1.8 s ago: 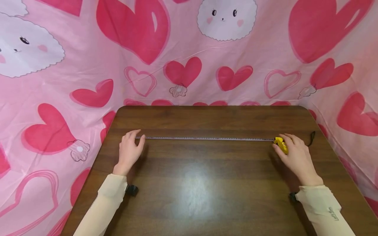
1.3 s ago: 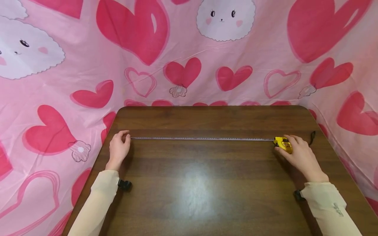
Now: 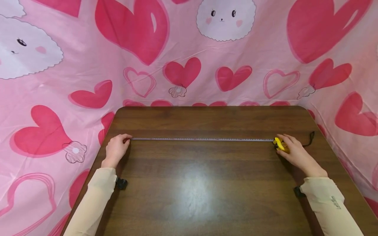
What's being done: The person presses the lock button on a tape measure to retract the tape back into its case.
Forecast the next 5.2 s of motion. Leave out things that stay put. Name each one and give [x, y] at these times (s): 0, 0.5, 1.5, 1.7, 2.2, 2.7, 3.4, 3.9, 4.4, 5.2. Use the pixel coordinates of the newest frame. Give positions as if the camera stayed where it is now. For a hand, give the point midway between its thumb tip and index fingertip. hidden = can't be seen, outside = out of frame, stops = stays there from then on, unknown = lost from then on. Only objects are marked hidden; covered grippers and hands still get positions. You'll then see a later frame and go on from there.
right hand: [280, 144] [280, 147] [281, 153] [281, 153] [282, 154] [283, 154] [282, 148] [281, 148] [280, 150] [278, 150]

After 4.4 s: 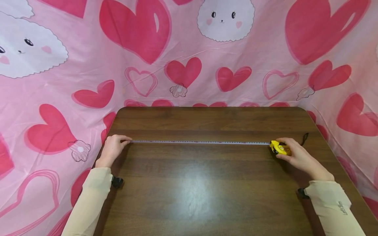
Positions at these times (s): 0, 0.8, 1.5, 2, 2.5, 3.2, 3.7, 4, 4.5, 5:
yellow tape measure: [279, 148] [277, 148] [275, 148] [274, 149] [273, 149] [269, 149] [268, 148] [267, 148] [266, 148] [264, 148]
left hand: [128, 141] [131, 141] [133, 141] [134, 142] [136, 142] [138, 141] [140, 141] [142, 141] [143, 141] [145, 141]
right hand: [280, 149] [277, 150] [274, 150] [273, 151] [271, 150] [268, 150] [267, 150] [266, 150] stops

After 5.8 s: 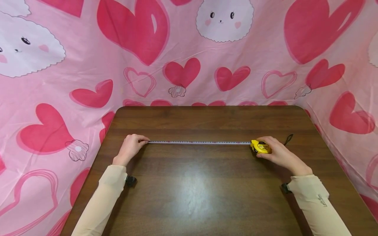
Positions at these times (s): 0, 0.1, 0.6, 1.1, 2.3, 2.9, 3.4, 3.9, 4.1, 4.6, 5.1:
yellow tape measure: [260, 147] [260, 148] [259, 148] [257, 148] [254, 147] [253, 147] [252, 146] [250, 146] stops
left hand: [147, 142] [147, 142] [149, 143] [151, 143] [157, 141] [160, 141] [162, 142] [164, 141] [165, 141] [167, 141] [170, 141]
right hand: [259, 149] [259, 149] [258, 149] [256, 149] [253, 148] [251, 148] [250, 148] [249, 148] stops

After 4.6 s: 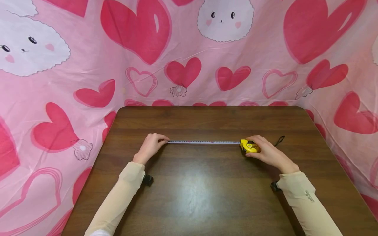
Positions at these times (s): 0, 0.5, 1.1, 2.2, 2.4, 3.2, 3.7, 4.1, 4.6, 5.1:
yellow tape measure: [249, 147] [249, 147] [247, 147] [243, 147] [243, 147] [241, 146] [239, 146] stops
left hand: [168, 142] [171, 142] [174, 142] [179, 141] [179, 141] [183, 142] unknown
right hand: [248, 148] [247, 148] [245, 148] [241, 148] [241, 148] [239, 148] [237, 147] [236, 147] stops

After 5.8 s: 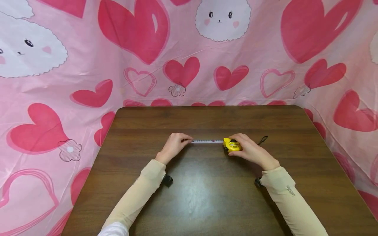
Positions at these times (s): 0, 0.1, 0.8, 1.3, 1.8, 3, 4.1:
yellow tape measure: [232, 146] [232, 146] [229, 146] [228, 147] [226, 147] [222, 147] [220, 148]
left hand: [192, 141] [192, 141] [194, 142] [197, 142] [200, 143] [205, 144] [211, 143]
right hand: [230, 147] [229, 148] [227, 148] [226, 149] [223, 149] [219, 150] [217, 151]

